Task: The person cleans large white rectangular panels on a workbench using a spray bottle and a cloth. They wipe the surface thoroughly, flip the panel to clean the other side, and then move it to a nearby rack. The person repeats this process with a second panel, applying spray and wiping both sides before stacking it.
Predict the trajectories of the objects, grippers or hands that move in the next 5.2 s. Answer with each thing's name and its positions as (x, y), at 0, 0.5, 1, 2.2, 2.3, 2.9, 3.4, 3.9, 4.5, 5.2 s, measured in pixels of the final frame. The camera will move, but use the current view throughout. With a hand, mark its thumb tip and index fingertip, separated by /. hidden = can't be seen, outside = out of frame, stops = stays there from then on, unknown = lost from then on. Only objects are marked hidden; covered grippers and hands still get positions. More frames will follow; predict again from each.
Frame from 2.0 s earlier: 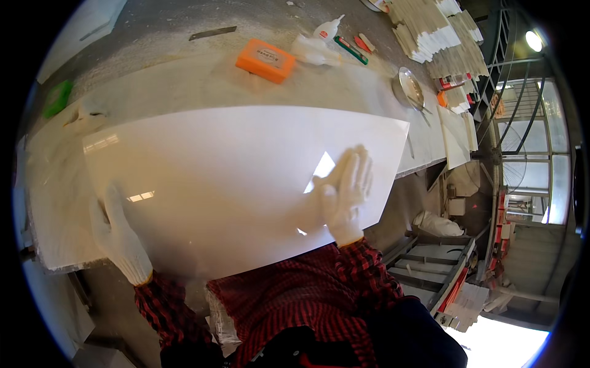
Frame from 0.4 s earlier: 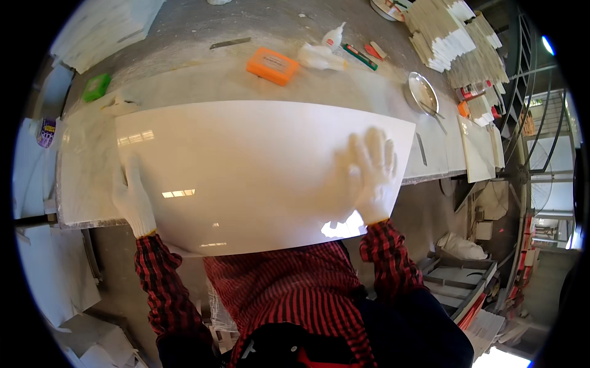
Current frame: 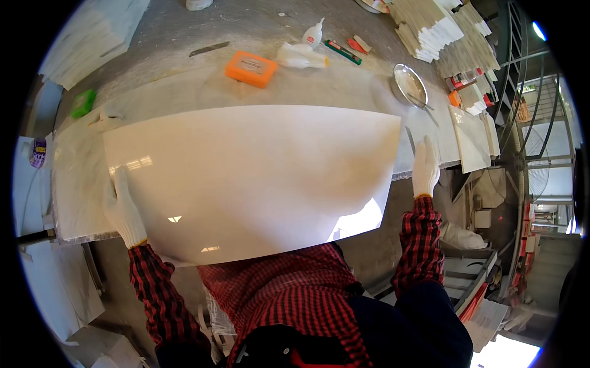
large white marble panel: (258, 179) (257, 179) (246, 178) (255, 179) (255, 177) (255, 175) (255, 180) (260, 176) (273, 185) (273, 185)
thin metal scraper blade: hidden hidden (431, 117) (360, 149) (354, 143) (345, 134) (314, 142) (242, 200) (246, 189) (274, 110)
left hand: (119, 169)/(124, 170) (117, 171)/(126, 179) (116, 171)/(117, 171) (123, 167)/(128, 170) (123, 167)/(129, 171) (121, 168)/(129, 175) (122, 170)/(125, 174) (131, 170)/(110, 162) (251, 198)/(246, 195) (177, 162)/(160, 133)
right hand: (421, 144)/(426, 136) (420, 113)/(424, 105) (433, 127)/(433, 121) (358, 166)/(360, 155) (354, 161)/(359, 150) (346, 154)/(356, 142) (319, 170)/(323, 156) (263, 217)/(258, 201) (266, 215)/(260, 193) (416, 85)/(418, 84)

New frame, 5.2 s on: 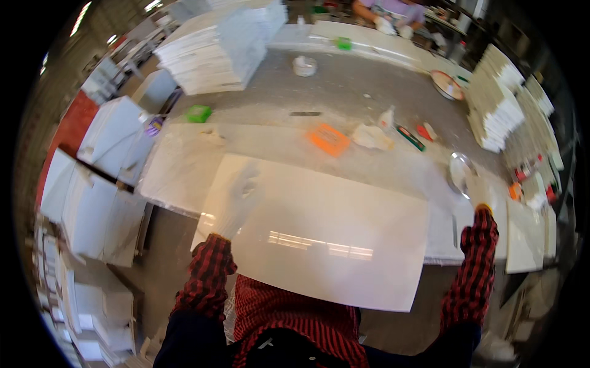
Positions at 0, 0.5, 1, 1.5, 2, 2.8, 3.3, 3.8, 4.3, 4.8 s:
thin metal scraper blade: (341, 178) (365, 150) hidden hidden hidden hidden hidden hidden hidden hidden
white glove used as a wiping cloth: (372, 137) (363, 137) (443, 254) (397, 285) (413, 279) (395, 240) (386, 248) (439, 283) (407, 267) (398, 244)
clear plastic bottle with purple label: (155, 126) (155, 126) (155, 123) (317, 218) (348, 222) (306, 217) (335, 227) (355, 228) (364, 226) (279, 210)
left hand: (260, 188)/(255, 164) (166, 155)/(152, 148) (165, 131)/(158, 124) (295, 224)/(311, 193) (333, 216)/(339, 202) (287, 227)/(299, 193) (315, 230)/(331, 206) (333, 227)/(353, 206) (343, 217)/(364, 202) (284, 220)/(264, 183)
right hand: (470, 177)/(475, 177) (367, 151)/(364, 134) (459, 240)/(453, 236) (394, 277)/(400, 271) (412, 263)/(419, 253) (387, 237)/(389, 227) (390, 237)/(391, 225) (458, 277)/(455, 267) (408, 273)/(419, 252) (392, 239)/(400, 229)

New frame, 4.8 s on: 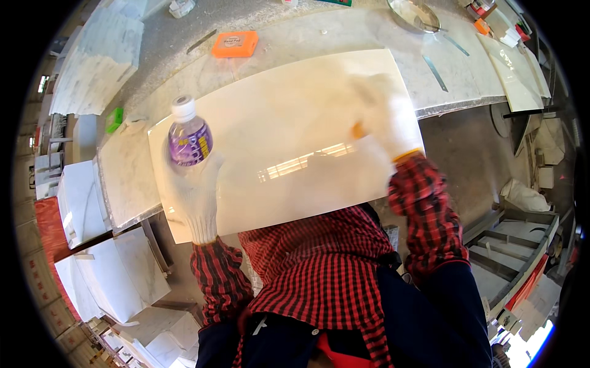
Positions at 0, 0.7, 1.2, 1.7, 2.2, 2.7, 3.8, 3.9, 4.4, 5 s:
white glove used as a wiping cloth: (371, 106) (376, 78) (390, 62) (439, 198) (386, 215) (435, 184) (374, 56) (372, 69) (313, 171) (408, 142)
clear plastic bottle with purple label: (191, 147) (204, 144) (221, 58) (259, 15) (262, 15) (237, 25) (192, 178) (194, 182) (156, 221) (163, 266)
left hand: (219, 154)/(177, 132) (224, 154)/(182, 133) (255, 70)/(207, 47) (292, 22)/(239, 15) (294, 26)/(243, 17) (268, 42)/(218, 19) (221, 184)/(178, 164) (221, 188)/(176, 168) (179, 225)/(145, 214) (176, 269)/(155, 264)
right hand: (362, 105)/(365, 90) (353, 98)/(360, 84) (376, 64)/(377, 48) (439, 188)/(439, 181) (386, 195)/(380, 199) (419, 172)/(419, 174) (365, 51)/(363, 42) (365, 63)/(363, 55) (315, 170)/(306, 157) (409, 132)/(408, 118)

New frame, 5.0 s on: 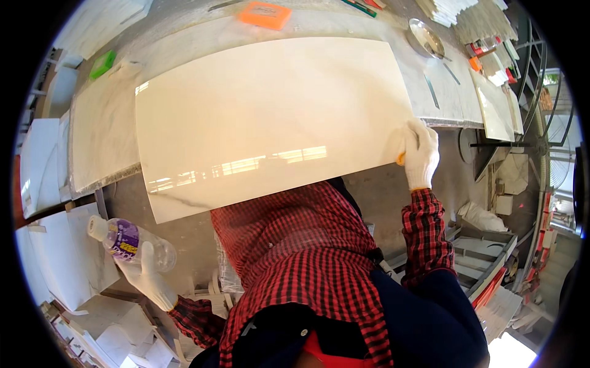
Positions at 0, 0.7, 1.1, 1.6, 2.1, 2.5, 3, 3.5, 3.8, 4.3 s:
white glove used as a wiping cloth: (404, 143) (224, 191) (354, 96) (386, 77) (422, 87) (395, 108) (406, 48) (386, 27) (391, 62) (307, 72)
clear plastic bottle with purple label: (127, 241) (169, 241) (173, 257) (174, 263) (168, 262) (167, 261) (161, 253) (167, 254) stops
left hand: (143, 246)/(117, 239) (180, 251)/(164, 239) (185, 264)/(165, 257) (184, 269)/(163, 262) (182, 270)/(161, 261) (177, 269)/(159, 257) (176, 263)/(156, 254) (183, 266)/(159, 255) (187, 263)/(161, 254) (183, 262)/(159, 247)
right hand: (406, 134)/(407, 122) (218, 204)/(199, 195) (360, 88)/(361, 79) (392, 67)/(395, 62) (423, 78)/(424, 75) (404, 107)/(404, 98) (404, 42)/(405, 41) (395, 27)/(389, 17) (392, 57)/(392, 48) (295, 75)/(290, 51)

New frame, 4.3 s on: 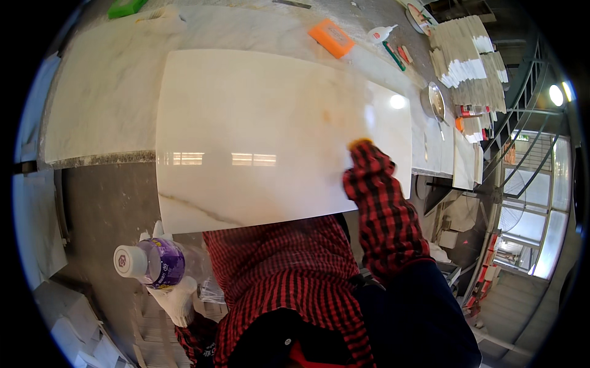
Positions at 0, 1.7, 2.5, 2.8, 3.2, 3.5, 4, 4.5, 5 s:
large white marble panel: (281, 138) (281, 138) (281, 138) (281, 138) (306, 137) (298, 136) (286, 132) (276, 115) (100, 175)
white glove used as a wiping cloth: (343, 106) (411, 220) (408, 76) (353, 24) stops
clear plastic bottle with purple label: (166, 264) (155, 261) (68, 59) (72, 53) stops
left hand: (178, 275)/(146, 253) (181, 278)/(158, 237) (95, 59)/(72, 52) (91, 128)/(69, 124) (146, 183)/(154, 191) (143, 189)/(154, 183) (146, 186)/(160, 187) (113, 248)/(125, 228) (111, 263)/(113, 270)
right hand: (329, 104)/(334, 79) (407, 201)/(409, 194) (415, 75)/(412, 68) (398, 47)/(398, 36) (416, 177)/(411, 179) (423, 156)/(421, 152) (436, 129)/(418, 120) (497, 99)/(472, 78) unknown

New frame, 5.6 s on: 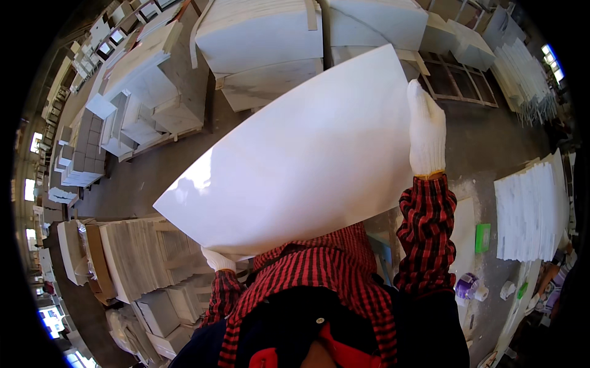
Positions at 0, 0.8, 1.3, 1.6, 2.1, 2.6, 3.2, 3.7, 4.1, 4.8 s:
large white marble panel: (300, 166) (333, 104) (380, 91) (382, 99) (415, 129) (452, 118) (478, 114) (477, 98) (472, 82) (449, 77)
left hand: (199, 240)/(211, 237) (214, 97)/(224, 105) (268, 38)/(273, 43) (260, 47)/(260, 54) (378, 95)/(383, 100) (416, 51)/(422, 54) (434, 60)/(440, 65) (426, 69)/(430, 71) (436, 43)/(432, 42) (423, 39)/(417, 37)
right hand: (416, 86)/(406, 94) (437, 96)/(425, 104) (492, 124)/(481, 118) (496, 131)/(482, 127) (523, 149)/(515, 149) (537, 146)/(532, 147) (532, 123)/(530, 126) (525, 85)/(526, 90) (513, 71)/(512, 76) (477, 59)/(480, 65)

